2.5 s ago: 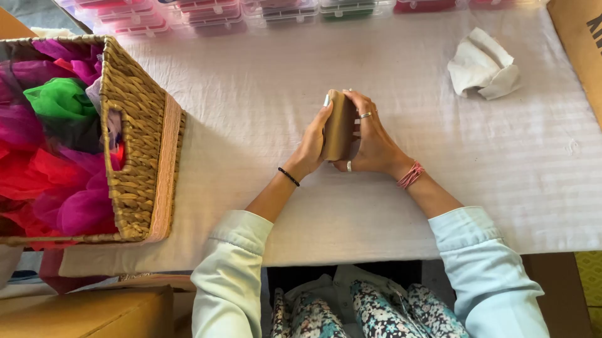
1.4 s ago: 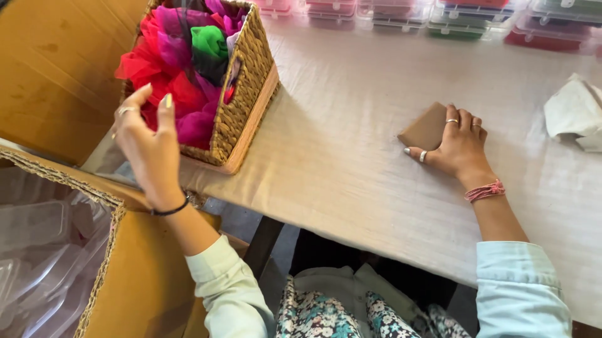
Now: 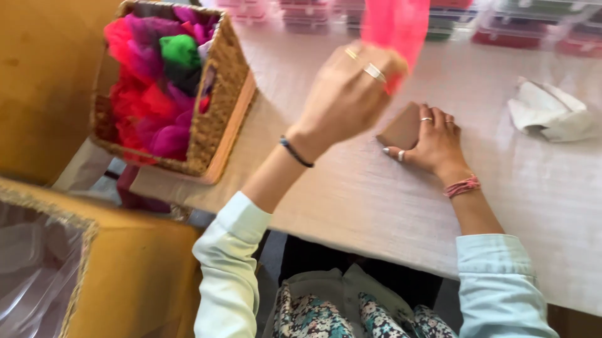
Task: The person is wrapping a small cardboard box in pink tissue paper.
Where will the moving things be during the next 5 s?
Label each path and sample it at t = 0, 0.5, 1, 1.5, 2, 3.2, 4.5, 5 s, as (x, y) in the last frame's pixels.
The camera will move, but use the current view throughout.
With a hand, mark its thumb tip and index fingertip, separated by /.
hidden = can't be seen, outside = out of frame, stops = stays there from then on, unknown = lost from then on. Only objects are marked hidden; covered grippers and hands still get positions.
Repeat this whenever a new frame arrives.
small brown cardboard box: (408, 130) (422, 117) (403, 119) stops
sheer pink wrapping sheet: (395, 33) (403, 57) (449, 83) (423, 123) (407, 121) (372, 99) (360, 108) (407, 114)
left hand: (393, 81)/(399, 69) (386, 129)/(390, 123) (393, 148)/(402, 110) (395, 152)/(400, 118) (374, 112)/(363, 121) (303, 69)/(301, 71) (304, 71)/(307, 80) (359, 133)/(359, 128)
right hand: (390, 153)/(426, 103) (394, 136)/(432, 91) (405, 128)/(398, 123) (412, 128)/(399, 130) (471, 101)/(455, 109) (469, 99)/(470, 94) (423, 115)/(425, 105) (478, 98)/(475, 101)

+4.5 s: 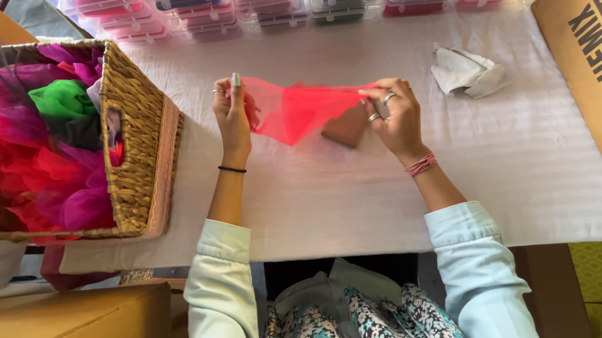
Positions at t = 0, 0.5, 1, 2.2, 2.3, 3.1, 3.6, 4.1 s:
sheer pink wrapping sheet: (301, 109) (350, 104) (341, 131) (334, 142) (328, 141) (325, 122) (309, 115) (306, 115)
left hand: (230, 80)/(236, 88) (306, 132)/(305, 127) (264, 87)/(272, 90) (288, 114)/(281, 93) (277, 112)/(273, 90) (339, 147)/(324, 101) (335, 142)/(295, 99) (329, 157)/(289, 104)
right hand: (365, 101)/(365, 90) (412, 74)/(410, 77) (387, 86)/(398, 81) (380, 102)/(378, 93) (378, 95)/(385, 90) (376, 96)/(381, 78) (378, 103)/(373, 90) (346, 146)/(356, 93)

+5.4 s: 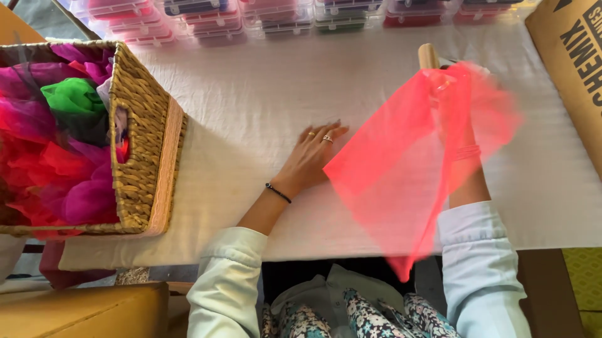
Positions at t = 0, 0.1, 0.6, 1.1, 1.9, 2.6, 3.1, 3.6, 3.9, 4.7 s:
small brown cardboard box: (430, 66) (421, 69) (402, 79) (403, 81) (389, 91) (397, 93) (387, 65) stops
sheer pink wrapping sheet: (414, 160) (395, 178) (367, 180) (329, 153) (317, 139) (295, 158) (285, 155) (286, 156) (291, 155) (292, 154)
left hand: (343, 156)/(343, 127) (356, 167)/(354, 124) (325, 130)/(336, 119) (295, 110)/(293, 103) (280, 97)/(280, 89) (271, 100)/(277, 94) (273, 102)/(277, 93) (275, 101)/(277, 92) stops
right hand: (426, 75)/(438, 68) (418, 76)/(433, 70) (379, 94)/(421, 67) (383, 99)/(422, 66) (388, 110)/(407, 68) (403, 120)/(393, 77) (279, 164)/(275, 122) (282, 169)/(287, 115) (313, 138)/(312, 134) (304, 139)/(307, 129)

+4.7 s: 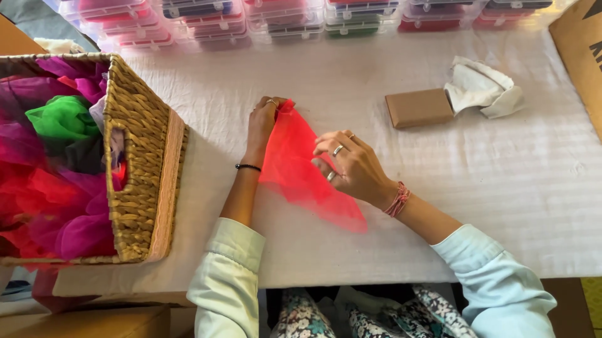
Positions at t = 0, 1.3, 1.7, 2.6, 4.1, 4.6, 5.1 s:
sheer pink wrapping sheet: (299, 169) (342, 169) (342, 177) (330, 186) (329, 159) (323, 163) (335, 163)
left hand: (286, 112)/(288, 104) (336, 134)/(345, 135) (303, 150)/(284, 140) (300, 133)/(293, 126) (364, 145)/(360, 118) (350, 144)/(358, 127) (383, 172)/(359, 126)
right hand: (316, 161)/(319, 151) (394, 94)/(383, 89) (407, 88)/(397, 84) (389, 105)/(386, 96) (374, 86)/(371, 74) (395, 82)/(394, 72) (426, 131)/(414, 87)

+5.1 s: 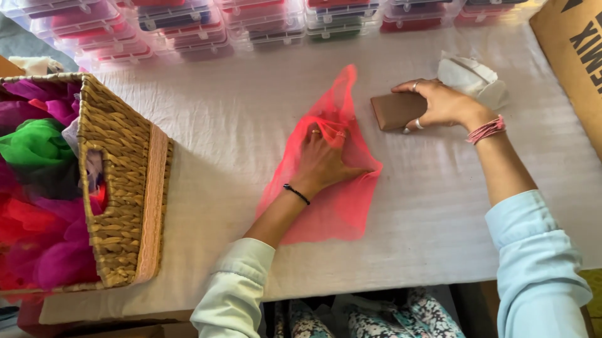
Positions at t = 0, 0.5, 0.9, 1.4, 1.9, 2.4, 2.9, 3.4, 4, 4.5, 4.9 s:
small brown cardboard box: (401, 110) (402, 111) (377, 105) (319, 172) (347, 167) (361, 152) (320, 170) (341, 137) (312, 174) (318, 174) (323, 172)
sheer pink wrapping sheet: (322, 169) (321, 169) (322, 158) (313, 158) (311, 160) (324, 158) (325, 185) (331, 175) (325, 154) stops
left hand: (369, 175)/(344, 130) (373, 174)/(353, 115) (374, 177)/(353, 117) (345, 135)/(343, 124) (335, 138)/(333, 123) (365, 194)/(351, 145) (397, 243)/(409, 218) (316, 150)/(318, 149) (298, 136)/(295, 111) (298, 137)/(293, 110) (304, 179)/(306, 141)
right hand: (409, 132)/(395, 89) (409, 132)/(396, 91) (409, 115)/(389, 85) (361, 154)/(326, 145) (362, 167)/(361, 137) (380, 144)/(374, 121) (339, 175)/(322, 147) (353, 133)/(332, 120) (317, 194)/(314, 147) (320, 194)/(319, 150) (320, 198)/(323, 145)

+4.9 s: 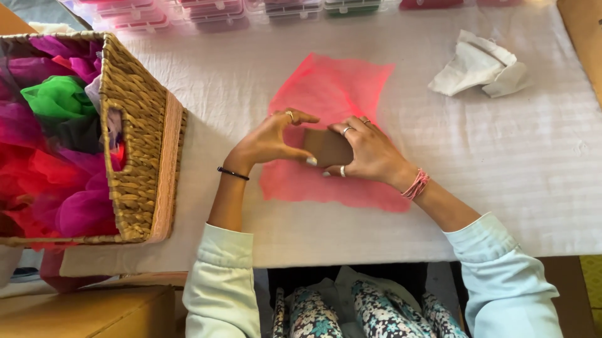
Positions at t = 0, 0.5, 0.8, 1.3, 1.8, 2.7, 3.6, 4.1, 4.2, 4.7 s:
small brown cardboard box: (332, 148) (332, 148) (333, 149) (333, 143) stops
sheer pink wrapping sheet: (334, 136) (334, 136) (334, 136) (334, 136) (334, 136) (331, 149) (339, 125) (341, 107) (335, 110) (339, 115)
left hand: (313, 158)/(317, 121) (306, 173)/(314, 124) (306, 174)/(313, 126) (307, 168)/(312, 123) (310, 161)/(314, 117) (320, 194)/(324, 187) (326, 129)/(323, 125) (322, 124)/(323, 120) (321, 126)/(324, 121) (329, 154)/(325, 120)
right hand: (328, 178)/(334, 126) (353, 178)/(344, 126) (352, 177)/(344, 128) (354, 169)/(344, 123) (355, 162)/(346, 116) (369, 123)/(372, 100) (393, 87)/(393, 72) (324, 200)/(306, 132) (336, 186)/(321, 119) (367, 129)/(367, 128)

